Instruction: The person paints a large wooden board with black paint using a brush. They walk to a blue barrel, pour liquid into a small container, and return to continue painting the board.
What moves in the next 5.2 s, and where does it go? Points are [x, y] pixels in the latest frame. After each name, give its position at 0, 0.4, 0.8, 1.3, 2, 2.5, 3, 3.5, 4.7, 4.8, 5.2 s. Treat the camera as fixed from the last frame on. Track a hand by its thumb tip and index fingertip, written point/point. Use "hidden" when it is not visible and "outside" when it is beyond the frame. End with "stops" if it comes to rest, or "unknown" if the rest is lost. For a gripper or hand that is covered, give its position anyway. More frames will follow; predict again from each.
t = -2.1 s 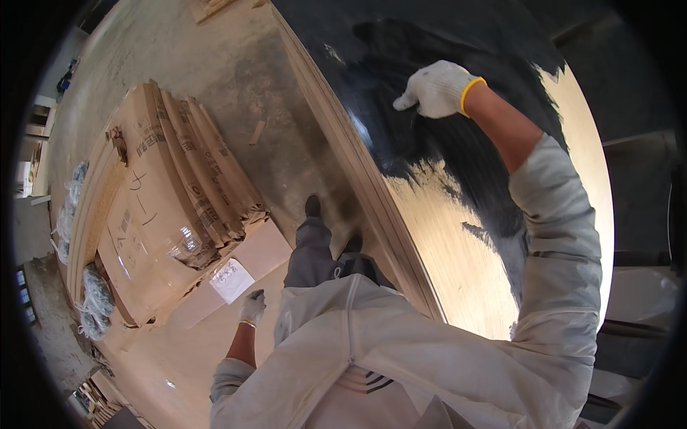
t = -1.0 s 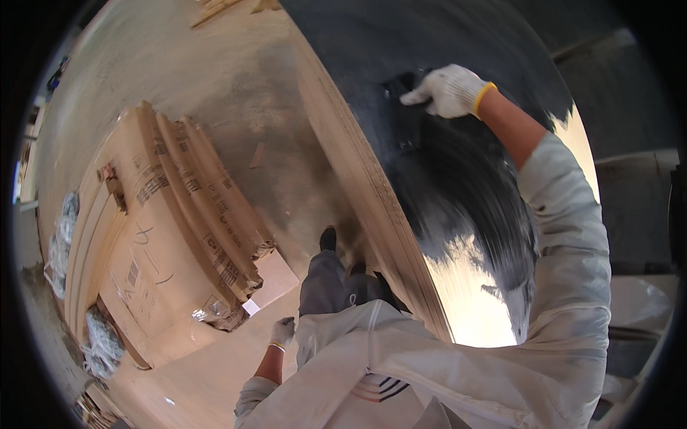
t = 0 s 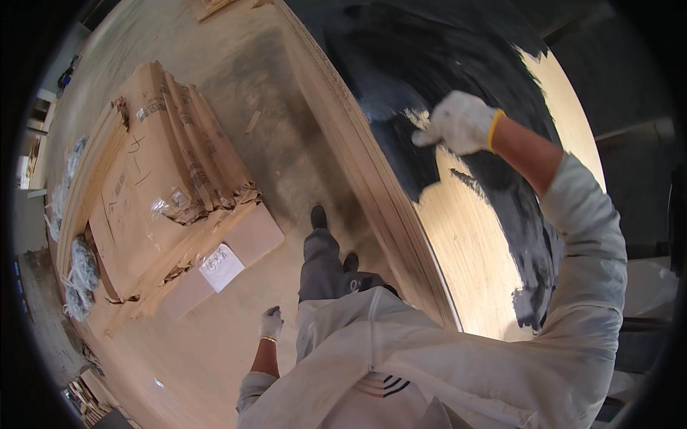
wide black paint spreader brush: [412, 153] [411, 155] [416, 158] [426, 186] [429, 181] [431, 176] [416, 161] [447, 197] [414, 154] [397, 118] [379, 16]
left hand: [279, 310]/[280, 306] [281, 316]/[282, 313] [285, 313]/[286, 309] [283, 316]/[284, 312] [273, 312]/[273, 307] [268, 296]/[269, 291] [271, 277]/[273, 271] [275, 278]/[277, 270] [366, 172]/[381, 146] [361, 125]/[372, 112] [354, 9]/[357, 10]
right hand: [447, 133]/[420, 139] [449, 139]/[424, 141] [460, 145]/[436, 147] [470, 172]/[442, 176] [466, 162]/[445, 169] [464, 160]/[443, 163] [440, 140]/[416, 139] [479, 193]/[463, 188] [386, 182]/[402, 167] [392, 197]/[403, 177] [383, 306]/[392, 297]

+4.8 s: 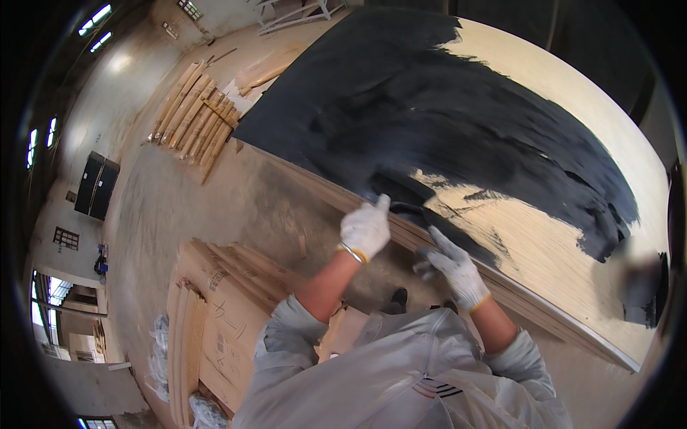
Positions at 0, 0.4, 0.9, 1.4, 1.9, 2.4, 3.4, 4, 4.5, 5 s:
wide black paint spreader brush: [401, 192] [334, 118] [354, 126] [431, 132] [445, 124] [530, 159] [598, 201] [622, 217] [622, 238] [625, 216]
left hand: [381, 216]/[382, 200] [313, 126]/[316, 124] [331, 128]/[339, 123] [400, 129]/[411, 125] [424, 117]/[423, 115] [520, 156]/[514, 154] [591, 197]/[583, 192] [616, 215]/[611, 210] [617, 227]/[618, 222] [624, 199]/[622, 199]
right hand: [431, 255]/[432, 232] [480, 330]/[485, 317] [485, 378]/[496, 372] [484, 377]/[494, 369] [464, 395]/[473, 389] [491, 374]/[495, 368] [533, 366]/[525, 366] [502, 387]/[501, 384] [495, 401]/[495, 399] [492, 406]/[491, 406]

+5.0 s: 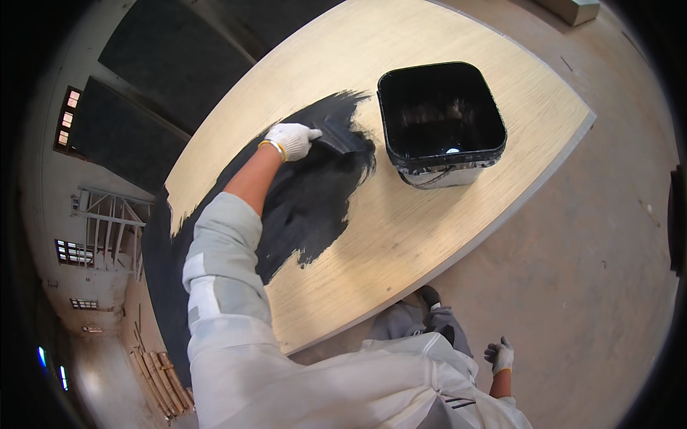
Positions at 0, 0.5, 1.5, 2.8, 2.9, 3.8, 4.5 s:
wide black paint spreader brush: [337, 137] [364, 140] [373, 189] [273, 297] [249, 324] [241, 341] [239, 335]
left hand: [306, 144]/[317, 136] [331, 140]/[344, 131] [345, 203]/[351, 194] [279, 317]/[276, 317] [252, 343]/[253, 341] [235, 363]/[236, 357] [232, 350]/[234, 349]
right hand: [497, 344]/[503, 337] [495, 349]/[501, 342] [493, 318]/[490, 314] [477, 285]/[474, 278] [476, 283]/[473, 275] [474, 278]/[470, 272] [460, 292]/[456, 282]

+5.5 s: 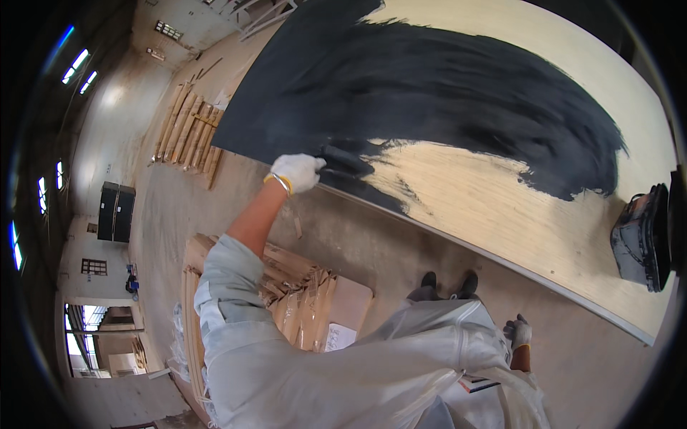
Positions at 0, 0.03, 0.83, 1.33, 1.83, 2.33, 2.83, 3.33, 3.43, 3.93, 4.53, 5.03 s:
wide black paint spreader brush: [343, 162] [338, 157] [336, 166] [342, 168] [349, 172] [336, 146] [350, 145] [378, 142] [386, 145] [392, 144] [374, 183] [388, 188]
left hand: [311, 167]/[316, 159] [309, 166]/[313, 159] [306, 179]/[310, 173] [308, 179]/[314, 169] [315, 178]/[319, 168] [310, 152]/[314, 143] [327, 154]/[327, 148] [355, 144]/[352, 143] [361, 147]/[357, 146] [360, 154]/[354, 154] [342, 198]/[338, 193] [350, 195]/[349, 184]
right hand: [513, 324]/[518, 315] [513, 322]/[517, 313] [512, 322]/[513, 315] [513, 327]/[517, 318] [516, 327]/[520, 318] [517, 323]/[522, 314] [508, 329]/[511, 320] [515, 323]/[518, 316] [516, 325]/[520, 317] [520, 330]/[522, 322] [529, 308]/[530, 299] [530, 313]/[532, 303]

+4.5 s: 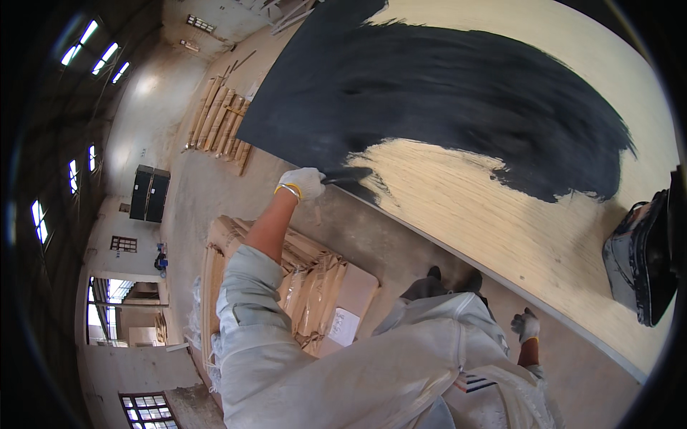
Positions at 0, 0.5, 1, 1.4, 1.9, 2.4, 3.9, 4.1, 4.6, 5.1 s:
wide black paint spreader brush: [347, 176] [357, 180] [371, 180] [431, 251] [472, 302] [566, 305] [510, 359] [510, 359] hidden hidden
square black paint bucket: [640, 260] [640, 260] [640, 260] [640, 260] [640, 260] [646, 246] [378, 407] [356, 422] outside outside
left hand: [325, 188]/[325, 184] [332, 186]/[336, 176] [363, 185]/[365, 179] [446, 245]/[444, 220] [482, 289]/[485, 290] [530, 283]/[531, 285] outside outside outside outside
right hand: [522, 315]/[527, 306] [524, 321]/[528, 311] [514, 324]/[519, 315] [506, 340]/[512, 329] [515, 360]/[529, 341] [656, 307]/[649, 289] outside/[385, 417] outside/[356, 426] outside outside

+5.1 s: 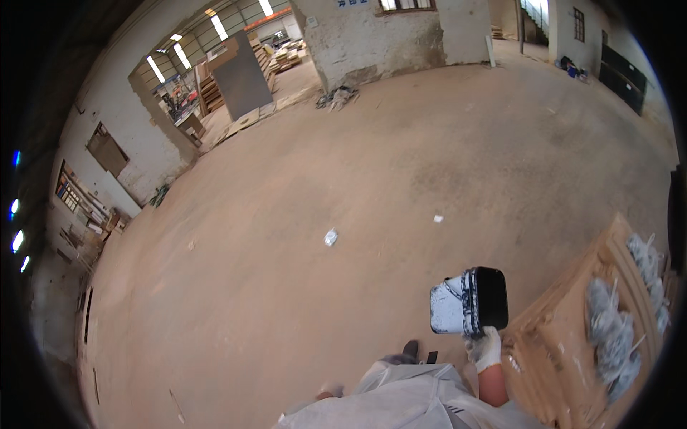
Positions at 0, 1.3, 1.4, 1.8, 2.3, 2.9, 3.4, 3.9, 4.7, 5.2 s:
square black paint bucket: [469, 301] [476, 357] [476, 362] [497, 347] [577, 276] [591, 241] [619, 193] [621, 192] [631, 153] [631, 149]
left hand: [340, 382]/[340, 380] [366, 237]/[371, 231] [393, 212]/[404, 192] [483, 151]/[493, 157] [554, 90]/[559, 100] [585, 75]/[588, 81] [596, 70]/[602, 77] [605, 63]/[606, 67] [611, 61]/[614, 64] [613, 61]/[615, 64]
right hand: [485, 324]/[473, 325] [464, 366]/[461, 362] [456, 378]/[453, 375] [498, 347]/[498, 342] [576, 272]/[575, 269] [598, 226]/[594, 231] [622, 185]/[620, 184] [624, 179]/[622, 185] [634, 145]/[632, 146] [631, 139]/[629, 143]

